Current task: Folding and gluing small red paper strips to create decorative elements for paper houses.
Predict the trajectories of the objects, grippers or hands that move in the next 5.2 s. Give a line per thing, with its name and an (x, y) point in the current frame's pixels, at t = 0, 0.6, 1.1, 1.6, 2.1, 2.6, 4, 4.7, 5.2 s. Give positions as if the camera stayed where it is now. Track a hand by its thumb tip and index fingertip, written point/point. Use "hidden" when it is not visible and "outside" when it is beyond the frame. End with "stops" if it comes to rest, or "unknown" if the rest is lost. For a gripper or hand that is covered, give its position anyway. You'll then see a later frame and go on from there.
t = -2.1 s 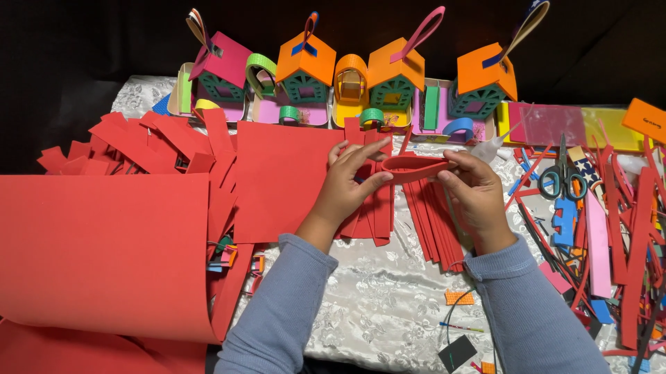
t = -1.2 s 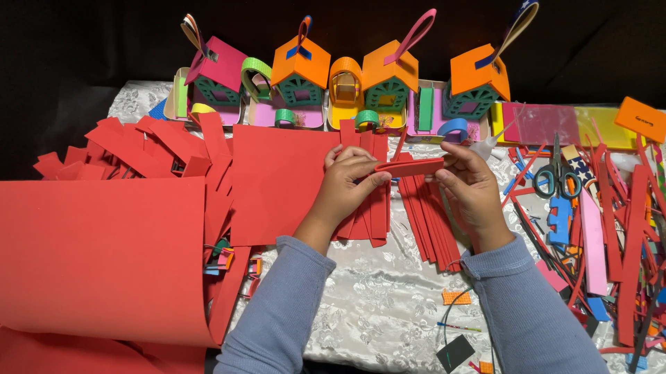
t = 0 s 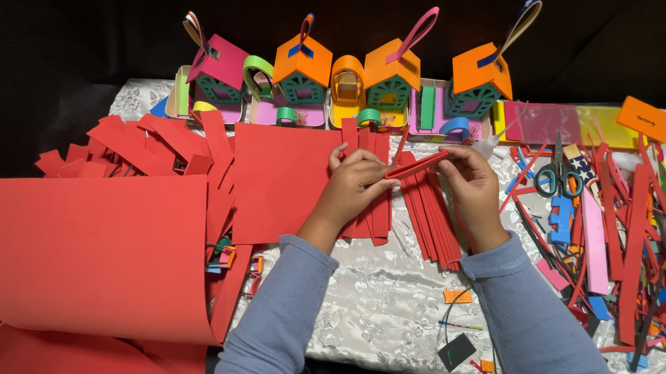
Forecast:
left hand: (396, 183)/(396, 172) (397, 181)/(394, 173) (395, 174)/(385, 179) (395, 174)/(384, 178) (396, 175)/(381, 183) (399, 178)/(384, 185) (396, 173)/(383, 180) (396, 179)/(383, 182) (398, 185)/(398, 169)

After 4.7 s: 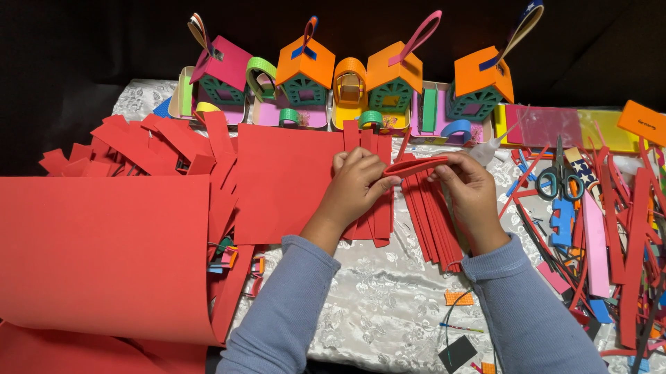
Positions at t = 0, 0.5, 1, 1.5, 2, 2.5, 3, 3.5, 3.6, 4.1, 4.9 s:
folded red paper strip: (417, 165) (421, 167) (394, 154) (383, 147) (393, 154) (404, 172) (406, 177) stops
left hand: (398, 181)/(385, 184) (399, 186)/(400, 171) (384, 167)/(380, 147) (376, 160)/(372, 140) (387, 169)/(381, 153) (396, 185)/(390, 166) (400, 191)/(395, 168) stops
right hand: (439, 165)/(436, 159) (445, 161)/(441, 153) (468, 153)/(500, 131) (484, 155)/(492, 137) (490, 150)/(483, 146) (503, 158)/(486, 148) (499, 155)/(484, 147) (498, 156)/(490, 150) (499, 156)/(489, 152) (504, 156)/(491, 152) (508, 157)/(492, 154)

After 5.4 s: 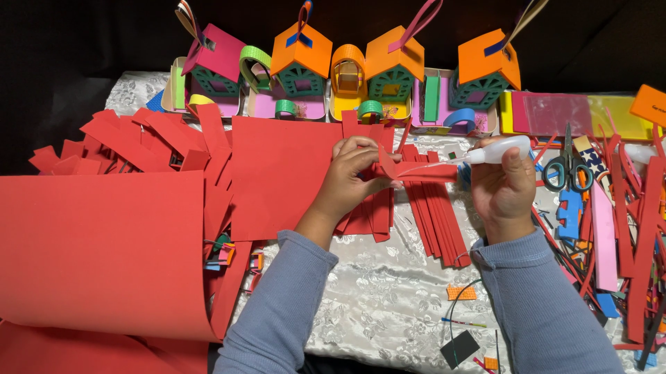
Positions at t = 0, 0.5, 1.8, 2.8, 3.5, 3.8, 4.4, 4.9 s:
folded red paper strip: (406, 171) (406, 172) (405, 172) (405, 172) (403, 163) (398, 154) (381, 140) (404, 159)
left hand: (400, 186)/(394, 163) (401, 186)/(396, 160) (401, 187)/(396, 163) (402, 187)/(397, 162) (393, 178)/(388, 157) (389, 169)/(384, 146) (380, 156)/(372, 147) (397, 177)/(393, 148)
right hand: (517, 147)/(498, 145) (517, 148)/(498, 145) (517, 147)/(500, 143) (520, 147)/(503, 142) (488, 153)/(498, 134) (489, 156)/(510, 128) (459, 179)/(469, 180) (424, 179)/(436, 163)

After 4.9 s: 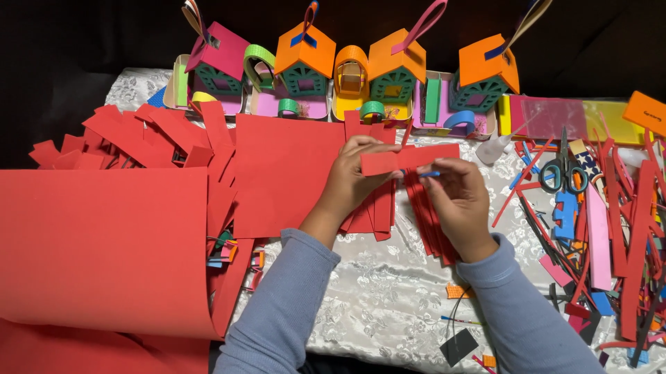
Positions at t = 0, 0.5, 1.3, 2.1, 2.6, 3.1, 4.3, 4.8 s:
folded red paper strip: (406, 159) (407, 170) (404, 169) (404, 168) (404, 168) (404, 167) (401, 147) (395, 143)
small thin blue strip: (430, 175) (428, 178) (422, 174) (421, 174) (418, 173) (419, 174) (406, 152) (398, 151)
left hand: (398, 176)/(395, 148) (409, 185)/(406, 158) (410, 185)/(407, 158) (409, 185)/(405, 160) (409, 185)/(405, 160) (409, 185)/(405, 160) (393, 162)/(392, 135) (387, 158)/(383, 132)
right hand: (425, 179)/(438, 164) (418, 176)/(422, 172) (413, 176)/(417, 171) (410, 177)/(412, 171) (410, 177)/(411, 172) (411, 178)/(411, 173) (474, 154)/(530, 152) (479, 161)/(489, 148)

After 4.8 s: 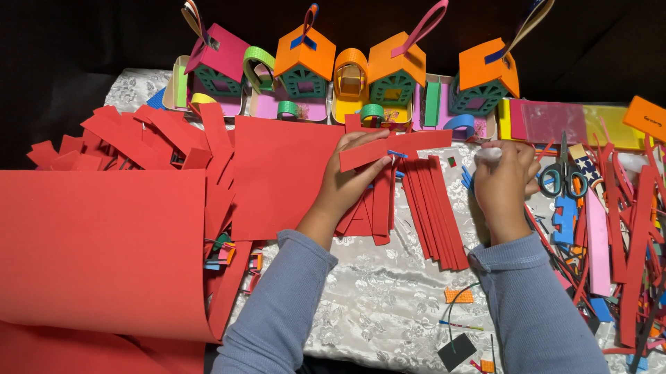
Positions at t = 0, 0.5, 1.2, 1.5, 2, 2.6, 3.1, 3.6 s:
white glue bottle: (489, 155) (472, 146) (491, 154) stops
left hand: (387, 161)/(383, 135) (387, 159)/(385, 134) (388, 161)/(386, 138) (388, 162)/(387, 139) (387, 161)/(388, 143) (389, 162)/(387, 146) (390, 161)/(388, 149) (390, 162)/(390, 138)
right hand: (479, 164)/(489, 151) (472, 158)/(489, 143) (494, 156)/(496, 149) stops

